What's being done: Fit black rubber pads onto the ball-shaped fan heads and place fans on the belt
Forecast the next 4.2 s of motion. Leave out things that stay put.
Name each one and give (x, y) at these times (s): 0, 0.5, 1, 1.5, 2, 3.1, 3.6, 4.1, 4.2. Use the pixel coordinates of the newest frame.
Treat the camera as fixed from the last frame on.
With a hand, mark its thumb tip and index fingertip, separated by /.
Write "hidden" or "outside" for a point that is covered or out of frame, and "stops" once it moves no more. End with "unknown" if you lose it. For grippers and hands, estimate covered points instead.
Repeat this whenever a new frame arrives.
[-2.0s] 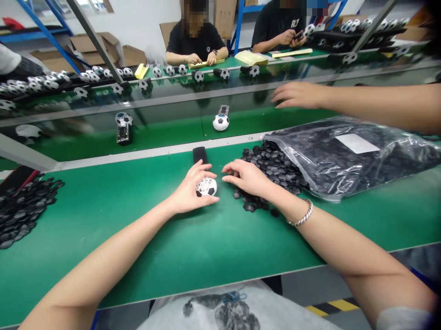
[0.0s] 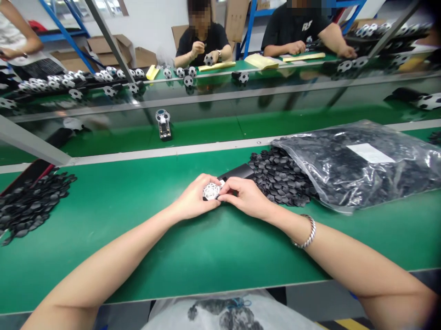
soccer-ball fan with black handle: (222, 184) (218, 185) (221, 142) (237, 115) (251, 116) (269, 109) (289, 104) stops
left hand: (220, 202)/(221, 187) (216, 201)/(220, 187) (213, 186)/(198, 161) (212, 188)/(207, 168) (213, 192)/(210, 174) (212, 189)/(212, 180) (212, 188)/(212, 182) (216, 191)/(214, 182) (216, 191)/(214, 182)
right hand: (221, 197)/(224, 199) (219, 192)/(223, 190) (230, 151)/(234, 144) (235, 144)/(238, 138) (243, 196)/(241, 191) (265, 118)/(268, 122) (244, 201)/(241, 201) stops

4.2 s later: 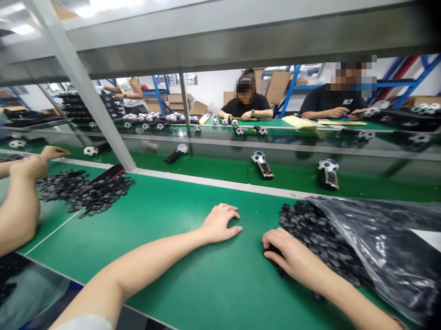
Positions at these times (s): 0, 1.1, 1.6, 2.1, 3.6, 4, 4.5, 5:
soccer-ball fan with black handle: (177, 153) (191, 150) (208, 207) (227, 231) (248, 223) stops
black pentagonal rubber pad: hidden hidden hidden (256, 233) (237, 237) (234, 234) stops
black pentagonal rubber pad: hidden hidden hidden hidden hidden (269, 224) (262, 234) (253, 242)
left hand: (242, 230)/(241, 220) (194, 159)/(188, 156) (212, 229)/(210, 208) (244, 245)/(248, 211) (230, 230)/(252, 220) (245, 248)/(251, 220) (246, 248)/(251, 220) (253, 253)/(247, 218)

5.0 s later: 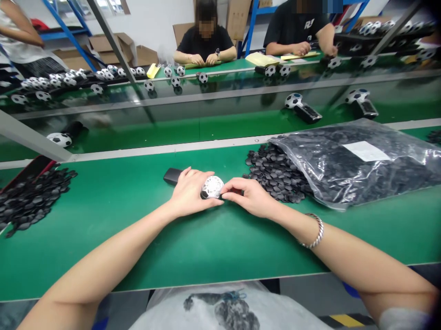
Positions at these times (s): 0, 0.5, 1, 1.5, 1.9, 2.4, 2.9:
black pentagonal rubber pad: (221, 195) (218, 195) (215, 200) (197, 207) hidden hidden hidden
black pentagonal rubber pad: hidden hidden hidden hidden (221, 201) (214, 205) (211, 205)
left hand: (223, 204)/(215, 176) (220, 199)/(216, 178) (216, 208)/(219, 182) (208, 212)/(218, 187) (209, 212)/(219, 187) (218, 214)/(220, 186) (215, 211)/(218, 183)
right hand: (224, 194)/(222, 196) (220, 194)/(223, 191) (247, 162)/(247, 161) (235, 181)/(231, 180) (224, 200)/(221, 201) (216, 206)/(212, 208) (211, 203)/(215, 190)

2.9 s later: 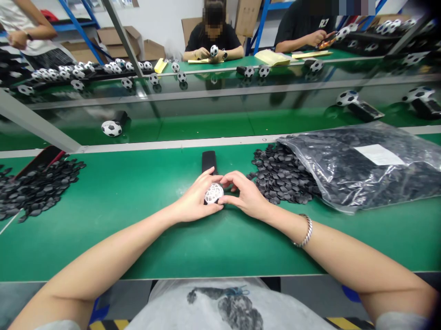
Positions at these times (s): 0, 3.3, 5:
soccer-ball fan with black handle: (212, 183) (217, 190) (231, 180)
left hand: (221, 206)/(225, 180) (210, 210)/(216, 184) unknown

